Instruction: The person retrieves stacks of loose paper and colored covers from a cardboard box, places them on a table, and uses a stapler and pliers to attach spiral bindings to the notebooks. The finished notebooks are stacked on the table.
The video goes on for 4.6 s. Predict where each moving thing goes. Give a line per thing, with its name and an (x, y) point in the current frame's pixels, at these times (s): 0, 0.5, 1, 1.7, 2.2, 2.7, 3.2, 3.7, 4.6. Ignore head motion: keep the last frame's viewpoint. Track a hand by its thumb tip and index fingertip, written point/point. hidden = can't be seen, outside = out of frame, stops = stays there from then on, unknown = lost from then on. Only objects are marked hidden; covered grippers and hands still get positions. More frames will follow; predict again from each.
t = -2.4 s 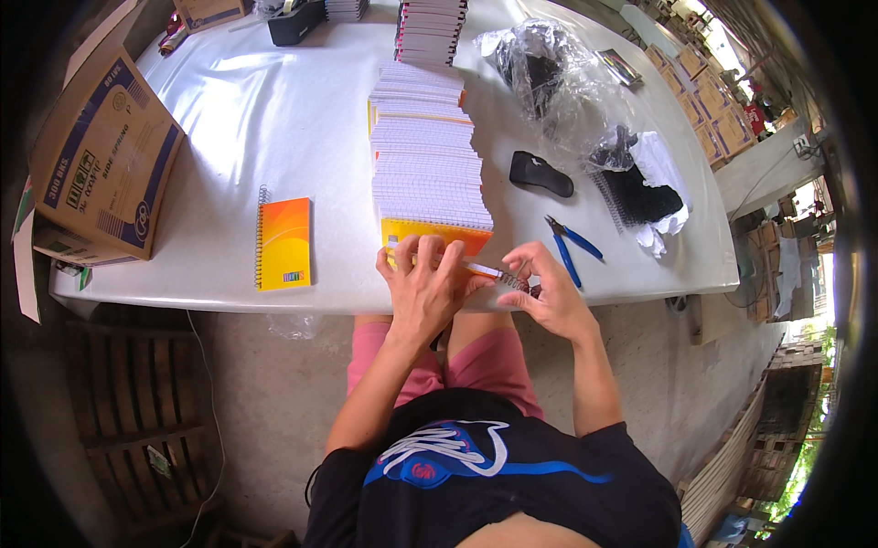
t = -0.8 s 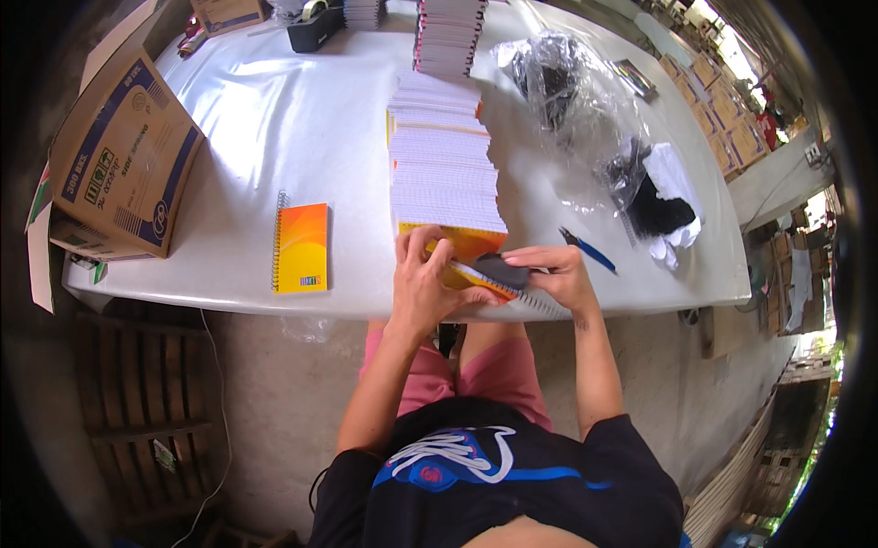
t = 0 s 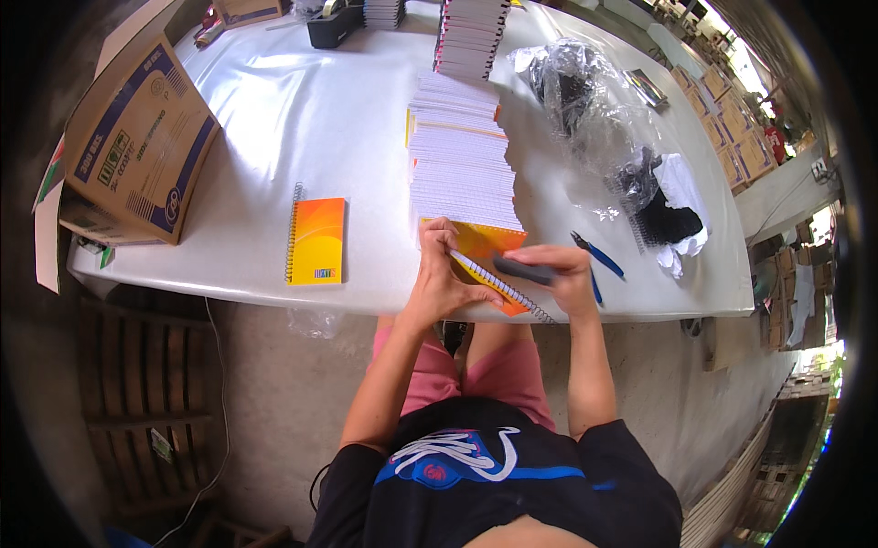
black handheld binding tool: (525, 270) (477, 256) (581, 203) (575, 208) stops
blue-handled pliers: (591, 260) (591, 260) (591, 260) (596, 263) (538, 303) (536, 302) (529, 314) (546, 311) (571, 264)
yellow-orange notebook: (488, 286) (493, 288) (504, 282) (498, 281) (536, 275) (531, 265) (530, 262) (499, 253) (319, 241)
black spiral coil: (508, 289) (503, 288) (515, 278) (510, 273) (547, 263) (541, 257) (537, 256) (514, 242) (343, 254)
left hand: (502, 294)/(455, 240) (507, 306)/(456, 238) (486, 273)/(457, 236) (470, 257)/(465, 249) (506, 275)/(508, 256) (498, 275)/(506, 255) (501, 279)/(505, 262) (472, 254)/(470, 238) (362, 214)/(343, 171)
right hand: (522, 276)/(508, 257) (502, 276)/(488, 256) (593, 220)/(592, 197) (592, 276)/(601, 254) (522, 323)/(531, 287) (521, 322)/(527, 281) (514, 332)/(524, 292) (540, 325)/(543, 291) (493, 246)/(490, 210)

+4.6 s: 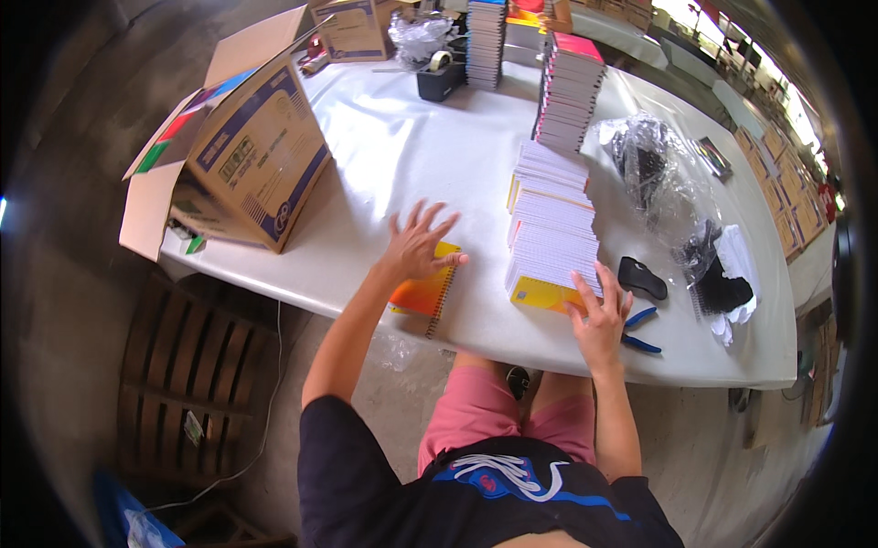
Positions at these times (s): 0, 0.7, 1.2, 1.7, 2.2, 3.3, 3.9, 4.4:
yellow-orange notebook: (551, 295) (551, 295) (552, 302) (553, 301) (554, 299) (551, 314) (546, 318) (552, 312)
black spiral coil: (443, 296) (443, 276) (444, 287) stops
black spiral coil: hidden hidden hidden hidden hidden hidden (701, 313) (606, 328)
left hand: (463, 264)/(450, 222) (447, 286)/(416, 260) (526, 299)/(525, 255) (528, 312)/(548, 294) (525, 312)/(546, 289) (586, 325)/(557, 307) stops
right hand: (571, 307)/(574, 275) (574, 309)/(569, 289) (571, 310)/(565, 293) (563, 328)/(555, 309) (564, 331)/(555, 306) (690, 304)/(694, 282) (697, 328)/(692, 315) (604, 324)/(595, 315)

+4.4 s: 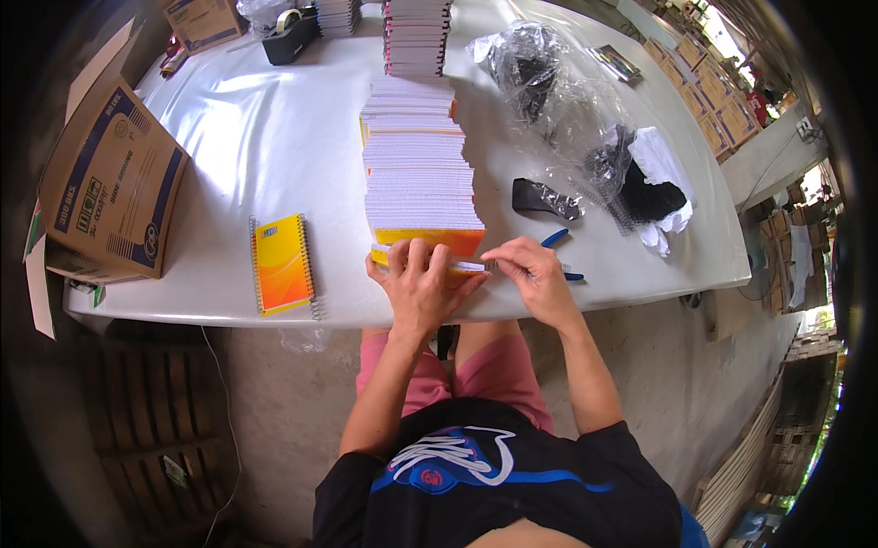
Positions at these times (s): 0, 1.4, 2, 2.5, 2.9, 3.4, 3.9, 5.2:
black handheld binding tool: (546, 199) (543, 194) (501, 286) (520, 271) (502, 260) (491, 263) (477, 257) (537, 199)
yellow-orange notebook: (429, 264) (439, 263) (443, 280) (455, 279) (463, 281) (467, 282) (468, 274) (472, 280)
black spiral coil: (505, 267) (520, 285) (502, 305) (531, 304) (501, 294) (493, 285) (485, 278) (486, 269)
left hand: (480, 274)/(445, 260) (480, 283)/(446, 256) (474, 296)/(443, 264) (471, 292)/(442, 264) (477, 290)/(439, 258) (481, 287)/(433, 242) (487, 291)/(429, 233) (437, 261)/(438, 247)
right hand: (501, 263)/(488, 255) (566, 203)/(550, 182) (505, 285)/(489, 281) (501, 274)/(483, 266) (496, 270)/(479, 256) (490, 261)/(470, 241) (477, 261)/(459, 242) (556, 219)/(550, 196)

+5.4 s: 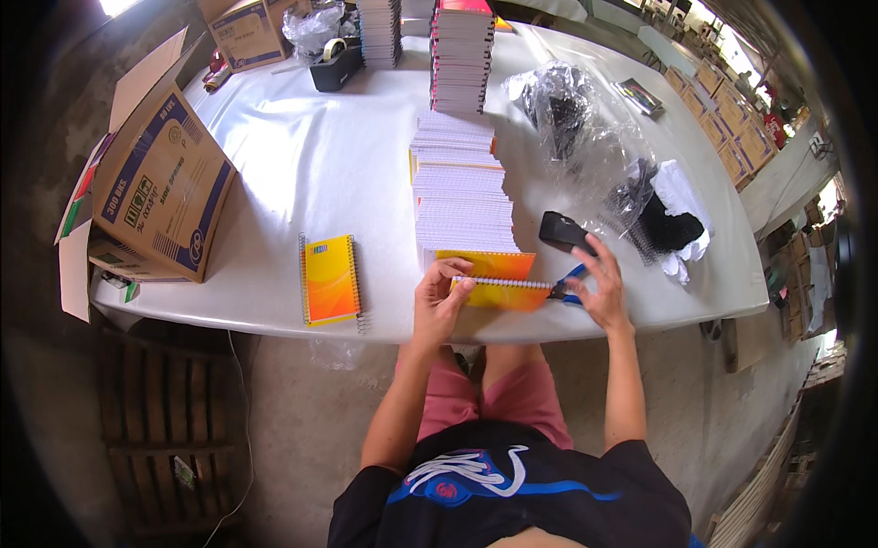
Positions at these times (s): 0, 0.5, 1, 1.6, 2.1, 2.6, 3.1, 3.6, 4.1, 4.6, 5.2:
blue-handled pliers: (568, 286) (594, 309) (519, 317) (503, 351) (574, 293) (585, 289) stops
yellow-orange notebook: (502, 293) (505, 282) (506, 278) (509, 280) (483, 290) (407, 244) (328, 256) (309, 261) (331, 271) stops
yellow-orange notebook: (487, 264) (487, 264) (487, 264) (487, 264) (487, 264) (487, 264) (394, 315) (434, 309) (476, 270) (480, 265) (472, 272)
black spiral coil: (513, 284) (518, 272) (517, 271) (516, 272) (492, 274) (381, 224) (291, 253) (274, 259) (304, 268) stops
left hand: (471, 280)/(466, 272) (478, 285)/(473, 269) (484, 293)/(484, 274) (484, 295)/(485, 279) (443, 283)/(430, 258) (371, 274)/(350, 268) (316, 296)/(294, 293) (298, 295)/(277, 290) (316, 297)/(300, 284) (480, 274)/(489, 242) (474, 270)/(488, 250)
right hand: (571, 280)/(576, 253) (588, 320)/(593, 292) (508, 334)/(510, 302) (511, 337)/(494, 322) (556, 304)/(572, 268) (479, 317)/(506, 274) (424, 323)/(431, 290) (454, 313)/(459, 290) (498, 271)/(526, 231) (509, 278)/(521, 267) (489, 308)/(503, 294)

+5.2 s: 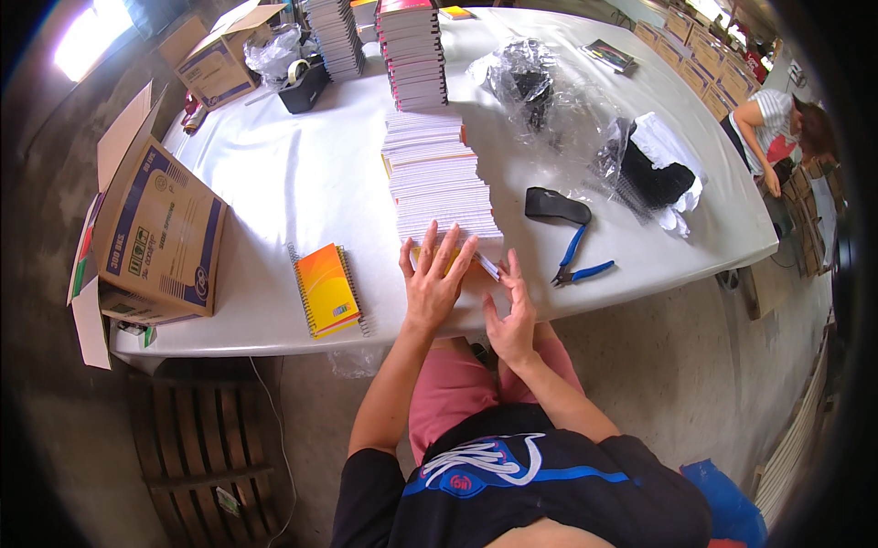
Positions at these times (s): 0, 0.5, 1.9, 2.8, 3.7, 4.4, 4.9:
black handheld binding tool: (557, 205) (557, 205) (557, 205) (557, 205) (557, 205) (552, 206) (534, 282)
yellow-orange notebook: (460, 262) (461, 262) (463, 274) (463, 273) (464, 276) (473, 280) (477, 290)
black spiral coil: hidden hidden hidden (541, 261) (534, 274) (541, 278) (531, 304)
left hand: (464, 259)/(473, 237) (464, 258)/(472, 235) (519, 280)/(473, 263) (511, 267)/(477, 266) (510, 277)/(474, 272) (508, 287)/(469, 269) (504, 302)/(471, 283)
right hand: (486, 295)/(496, 278) (481, 292)/(497, 274) (640, 174)/(638, 155) (533, 266)/(529, 251) (528, 281)/(509, 266) (568, 211)/(548, 192) (535, 279)/(517, 276)

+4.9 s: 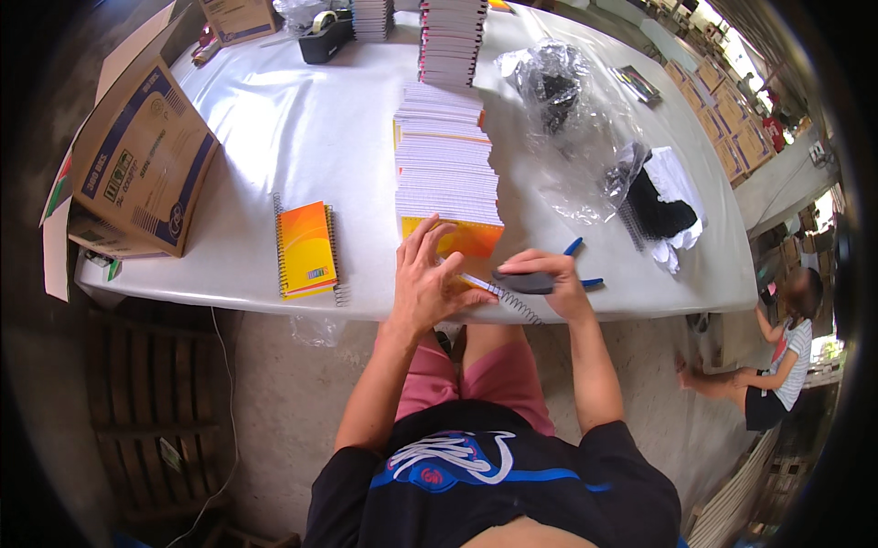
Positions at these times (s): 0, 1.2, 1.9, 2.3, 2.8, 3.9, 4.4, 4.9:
black handheld binding tool: (524, 282) (497, 284) (484, 262) (561, 208) (564, 222) stops
blue-handled pliers: (578, 266) (578, 266) (578, 266) (578, 266) (555, 289) (479, 285) (474, 303) (549, 278)
yellow-orange notebook: (460, 278) (472, 280) (478, 278) (486, 280) (472, 253) (468, 248) (469, 253) (471, 261)
black spiral coil: (514, 303) (517, 299) (499, 285) (499, 278) (480, 242) (482, 237) (481, 242) (485, 247)
left hand: (488, 296)/(457, 270) (497, 296)/(455, 250) (499, 294)/(445, 231) (478, 269)/(451, 232) (451, 253)/(444, 240) (451, 258)/(404, 214) (453, 263)/(415, 223) (440, 246)/(423, 213)
right hand: (524, 279)/(507, 273) (504, 286)/(490, 265) (498, 272)/(487, 254) (573, 228)/(571, 204) (548, 306)/(565, 295) (475, 298)/(474, 261) (466, 312)/(468, 276) (533, 299)/(551, 263)

